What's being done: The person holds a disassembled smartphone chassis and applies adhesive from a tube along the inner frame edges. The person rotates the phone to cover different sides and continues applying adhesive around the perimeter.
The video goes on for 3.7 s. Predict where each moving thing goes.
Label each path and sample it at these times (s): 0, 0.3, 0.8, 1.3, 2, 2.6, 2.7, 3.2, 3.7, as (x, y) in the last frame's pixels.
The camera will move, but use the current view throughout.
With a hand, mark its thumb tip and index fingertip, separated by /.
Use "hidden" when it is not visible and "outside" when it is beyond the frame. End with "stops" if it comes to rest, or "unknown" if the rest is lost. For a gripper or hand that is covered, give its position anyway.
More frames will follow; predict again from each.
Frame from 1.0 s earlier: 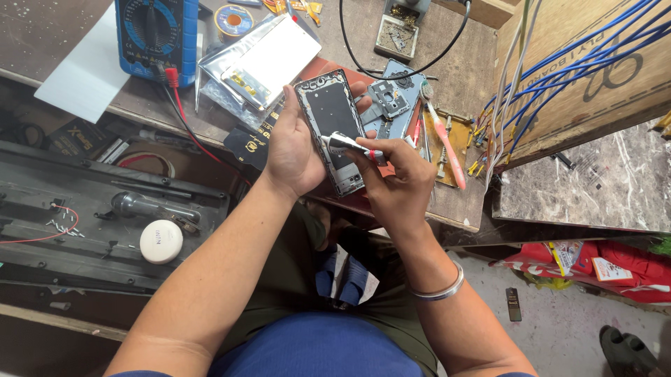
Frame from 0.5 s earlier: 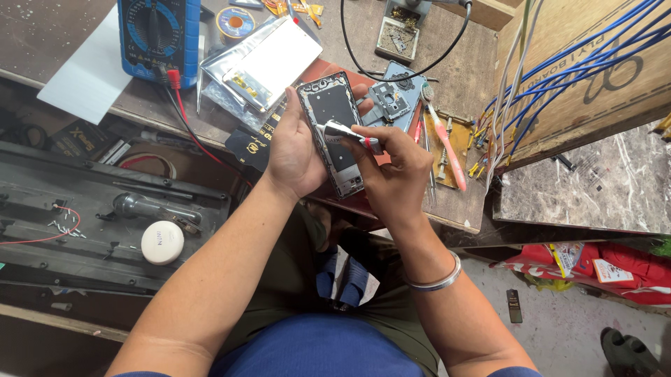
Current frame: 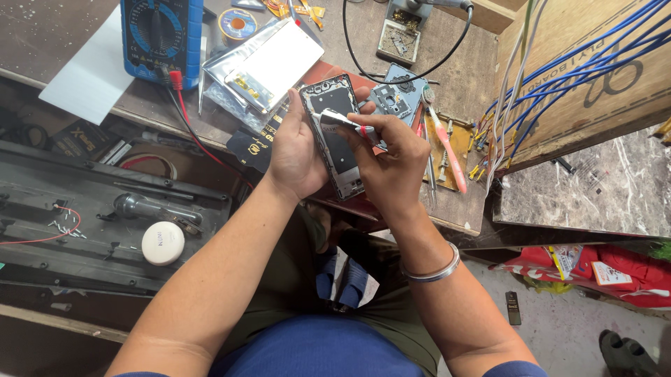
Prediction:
adhesive tube with pink end: (345, 124) (343, 115) (345, 108) (436, 153) (476, 176) (467, 158) (465, 157) (471, 162) hidden
left hand: (287, 86)/(357, 89) (287, 85)/(357, 87) (289, 86)/(353, 88) (285, 86)/(345, 78) (278, 87)/(336, 72) (281, 88)/(334, 69) (281, 87)/(334, 69) stops
right hand: (342, 130)/(354, 116) (340, 123)/(350, 107) (341, 115)/(351, 99) (443, 169)/(444, 139) (458, 180)/(484, 166) (451, 158)/(469, 160) (446, 159)/(468, 156) (480, 185)/(486, 180) (418, 155)/(422, 145)

